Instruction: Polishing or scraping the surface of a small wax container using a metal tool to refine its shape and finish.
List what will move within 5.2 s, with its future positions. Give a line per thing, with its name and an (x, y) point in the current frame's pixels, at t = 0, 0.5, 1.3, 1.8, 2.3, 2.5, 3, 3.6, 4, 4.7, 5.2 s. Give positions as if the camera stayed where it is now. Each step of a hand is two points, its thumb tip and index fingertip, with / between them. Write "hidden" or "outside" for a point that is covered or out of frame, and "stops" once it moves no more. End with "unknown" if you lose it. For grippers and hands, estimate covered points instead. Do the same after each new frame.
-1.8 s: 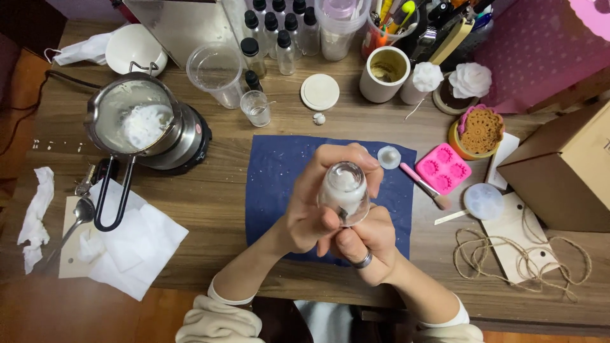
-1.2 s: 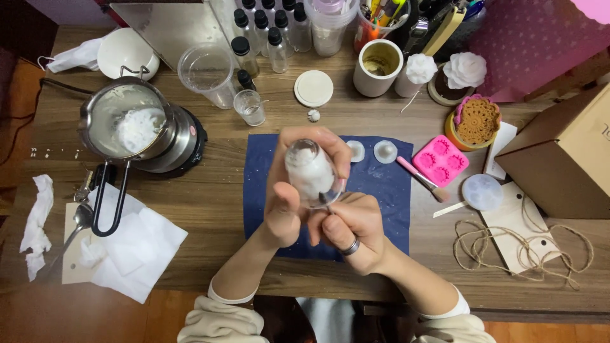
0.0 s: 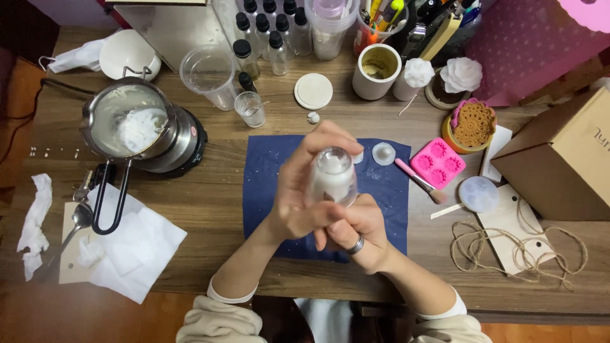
small clear glass with white wax: (333, 178) (322, 159) (337, 158) (344, 166) (337, 166) (329, 178) (310, 175) (336, 169) (334, 160) (344, 161) (336, 158)
thin metal scraping tool: (330, 200) (330, 189) (336, 179) (339, 188) (334, 185) (332, 201) (334, 200) (337, 198) (340, 189) (338, 185) (330, 183)
left hand: (338, 208)/(356, 154) (299, 170)/(347, 119) (350, 183)/(350, 119) (341, 191)/(351, 114) (355, 198)/(359, 145) (351, 223)/(336, 157) (354, 205)/(348, 165) (322, 186)/(354, 138) (322, 181)/(339, 131) (339, 186)/(342, 136) (327, 176)/(332, 129)
right hand: (334, 222)/(321, 247) (342, 195)/(330, 224) (332, 200)/(335, 228) (339, 213)/(326, 238) (341, 208)/(325, 230) (343, 229)/(323, 239) (320, 212)/(307, 219) (341, 211)/(332, 240) (344, 203)/(338, 231) (343, 200)/(334, 224) (335, 193)/(340, 189)

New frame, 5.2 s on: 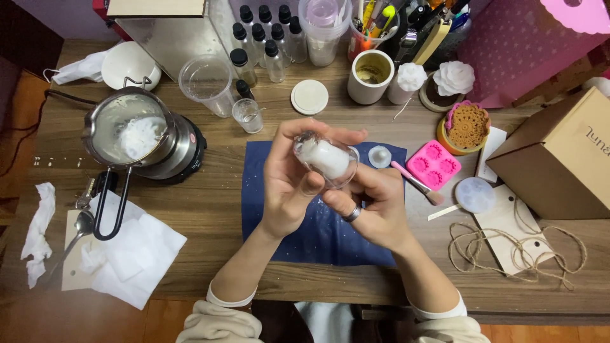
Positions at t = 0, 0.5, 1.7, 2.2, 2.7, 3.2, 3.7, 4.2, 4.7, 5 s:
small clear glass with white wax: (325, 160) (321, 162) (327, 164) (315, 163) (323, 160) (298, 174) (294, 178) (295, 181) (294, 176) (305, 177)
thin metal scraping tool: (323, 186) (324, 189) (338, 196) (340, 194) (333, 190) (320, 194) (316, 199) (313, 202) (308, 201) (314, 203)
left hand: (316, 178)/(322, 133) (292, 166)/(321, 133) (316, 189)/(334, 130) (306, 191)/(315, 121) (326, 192)/(320, 133) (316, 200)/(328, 165) (270, 205)/(319, 169) (284, 208)/(318, 168) (259, 198)/(313, 162) (273, 182)/(332, 158)
right hand: (327, 195)/(334, 191) (322, 201)/(326, 199) (338, 209)/(330, 197) (336, 202)/(331, 197) (329, 197)/(323, 187) (318, 206)/(307, 193) (315, 212)/(327, 221) (309, 213)/(306, 210) (306, 207)/(303, 211) (313, 212)/(327, 224)

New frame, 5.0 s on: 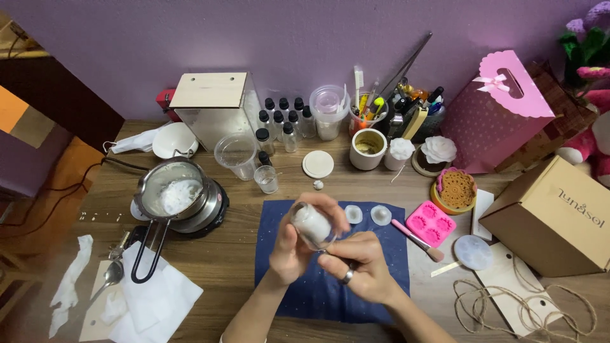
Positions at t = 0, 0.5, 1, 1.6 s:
small clear glass with white wax: (313, 225) (314, 220) (306, 213) (323, 219)
thin metal scraping tool: (320, 251) (320, 247) (329, 231) (331, 245)
left hand: (290, 228)/(333, 212) (301, 230)/(327, 206) (292, 220)/(315, 196) (315, 235)/(327, 200)
right hand: (319, 257)/(331, 270) (319, 252)/(319, 255) (331, 240)/(327, 224) (325, 244)/(328, 253)

